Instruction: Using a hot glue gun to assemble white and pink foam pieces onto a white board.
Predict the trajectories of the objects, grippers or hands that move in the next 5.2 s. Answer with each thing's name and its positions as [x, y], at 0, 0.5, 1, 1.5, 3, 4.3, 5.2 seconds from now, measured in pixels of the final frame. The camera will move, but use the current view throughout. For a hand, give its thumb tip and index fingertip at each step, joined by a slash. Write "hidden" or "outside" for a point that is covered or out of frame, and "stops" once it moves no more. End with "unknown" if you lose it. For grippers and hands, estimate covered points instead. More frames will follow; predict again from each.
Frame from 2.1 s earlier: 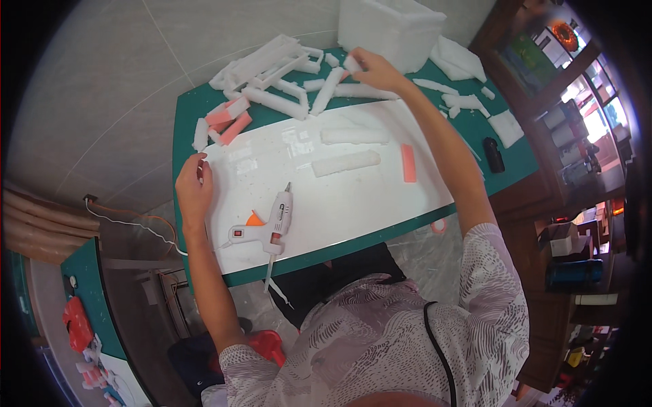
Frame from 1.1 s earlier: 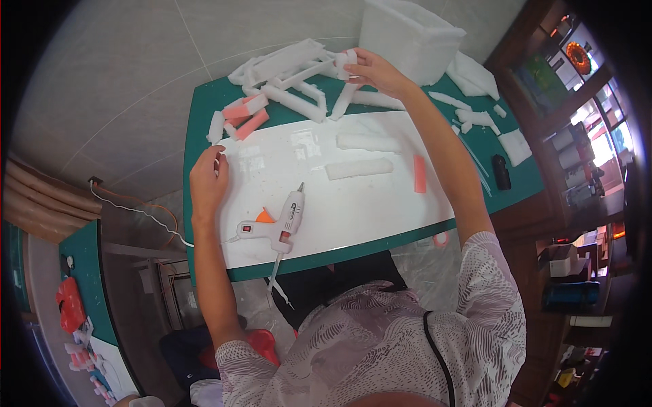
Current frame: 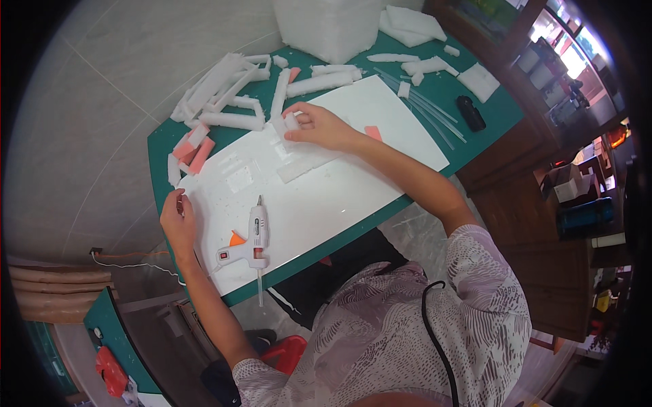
short white foam block: [285, 127] [287, 132] [293, 129] [363, 71] [422, 48] [261, 233] [277, 223]
small white foam scrap: [451, 50] [451, 50] [451, 50] [451, 50] [436, 45] [350, 176] [362, 187]
left hand: [183, 198]/[182, 192] [181, 201]/[180, 195] [181, 202]/[180, 195] [182, 200]/[182, 194] [180, 232]/[178, 225] [270, 243]/[243, 217] [281, 229]/[270, 205]
right hand: [288, 138]/[284, 116] [288, 146]/[281, 120] [294, 140]/[288, 120] [359, 80]/[359, 60] [424, 49]/[419, 43] [358, 188]/[340, 164] [369, 199]/[357, 183]

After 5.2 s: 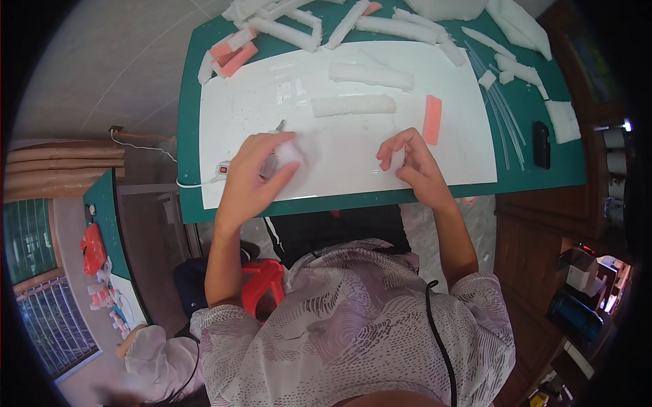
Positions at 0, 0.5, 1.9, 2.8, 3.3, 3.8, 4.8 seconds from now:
white hot glue gun: [269, 161] [269, 161] [274, 149] [274, 155] [249, 157] [217, 165] [217, 165]
long white foam strip: [354, 106] [354, 106] [345, 110] [343, 109] [344, 111] [342, 110] [337, 111]
short white foam block: [289, 158] [340, 151] [340, 151] [340, 151] [340, 151] [340, 151] [287, 119]
left hand: [291, 165]/[289, 135] [252, 175]/[256, 149] [273, 161]/[266, 147] [270, 167]/[263, 158] [244, 168]/[241, 152] [228, 177]/[231, 153] [279, 128]/[289, 109]
right hand: [400, 174]/[394, 151] [374, 117]/[370, 96] [366, 119]/[360, 100] stops

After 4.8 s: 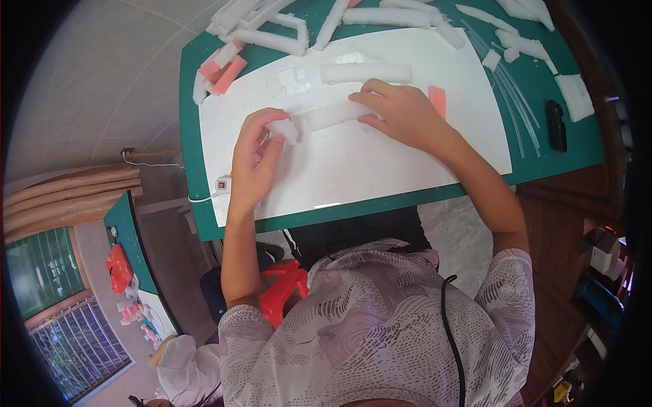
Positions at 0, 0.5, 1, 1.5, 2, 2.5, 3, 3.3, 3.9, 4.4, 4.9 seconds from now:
short white foam block: [285, 130] [291, 123] [298, 117] [300, 114] [301, 117] [305, 115] [308, 116] [310, 114] [307, 113] [309, 119] [313, 122]
left hand: [279, 140]/[285, 120] [294, 133]/[294, 107] [303, 130]/[301, 104] [305, 127]/[305, 104] [306, 129]/[307, 107] [307, 128]/[310, 107] [309, 127]/[316, 104] [311, 128]/[317, 101] [311, 134]/[301, 83] [310, 138]/[294, 94] [313, 141]/[307, 106]

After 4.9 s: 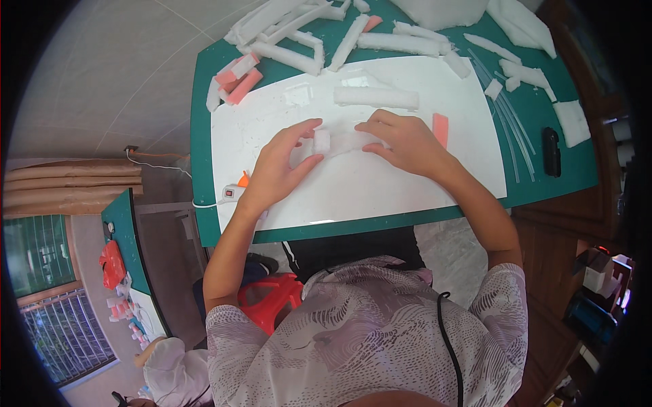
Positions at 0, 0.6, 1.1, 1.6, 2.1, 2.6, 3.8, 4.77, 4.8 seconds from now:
left hand: [321, 159]/[318, 125] [317, 162]/[316, 136] stops

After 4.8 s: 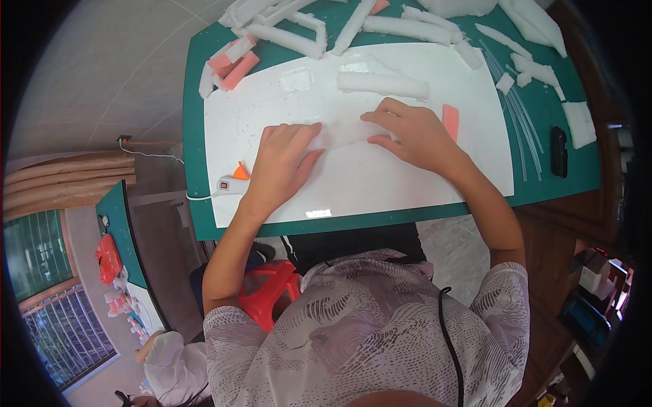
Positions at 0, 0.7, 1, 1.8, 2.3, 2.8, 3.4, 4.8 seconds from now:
long white foam strip: [349, 132] [350, 130] [350, 129] [350, 129] [353, 126] [352, 141] [353, 148] [454, 255]
short white foam block: [317, 140] [318, 139] [318, 138] [319, 137] [320, 132] [315, 134] [339, 113] [520, 214]
small white foam scrap: hidden hidden hidden hidden hidden [400, 133] [406, 145] [517, 247]
left hand: [318, 153]/[319, 130] [318, 151]/[320, 127] [319, 151]/[320, 127] [321, 150]/[321, 127] [323, 156]/[323, 115] [323, 172]/[315, 104] [319, 186]/[279, 104] [439, 263]/[441, 172]
right hand: [373, 141]/[368, 122] [375, 140]/[369, 120] [375, 139]/[369, 120] [375, 138]/[369, 119] [376, 135]/[369, 116] [375, 152]/[365, 133] [375, 161]/[367, 136] [498, 258]/[502, 205]

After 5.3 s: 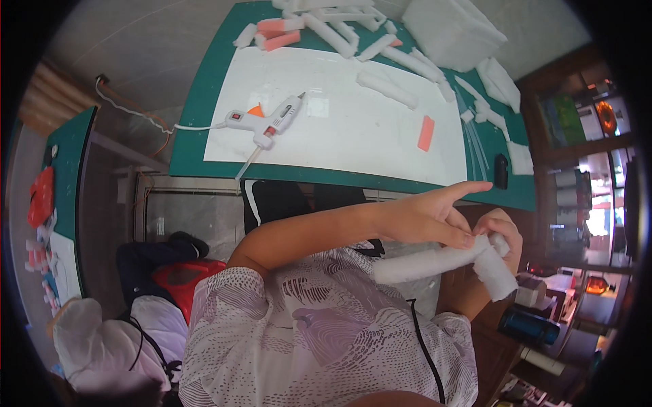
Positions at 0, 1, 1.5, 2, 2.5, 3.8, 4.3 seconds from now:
white hot glue gun: [271, 124] [271, 124] [271, 124] [271, 124] [271, 124] [232, 90] [229, 98]
long white foam strip: [426, 264] [442, 238] [466, 220] [460, 196] [431, 168] [322, 91] [320, 91]
short white foam block: [494, 273] [505, 244] [527, 211] [517, 183] [494, 156] [371, 92] [372, 95]
small white foam scrap: [499, 244] hidden hidden hidden hidden [381, 104] [383, 106]
left hand: [466, 246]/[482, 190] [408, 209]/[422, 203] [283, 194]/[292, 180] unknown
right hand: [477, 249]/[486, 218] [465, 246]/[472, 211] [493, 223]/[494, 181] [490, 200]/[485, 164] [472, 174]/[465, 143] [354, 103]/[357, 91] [352, 105]/[355, 92]

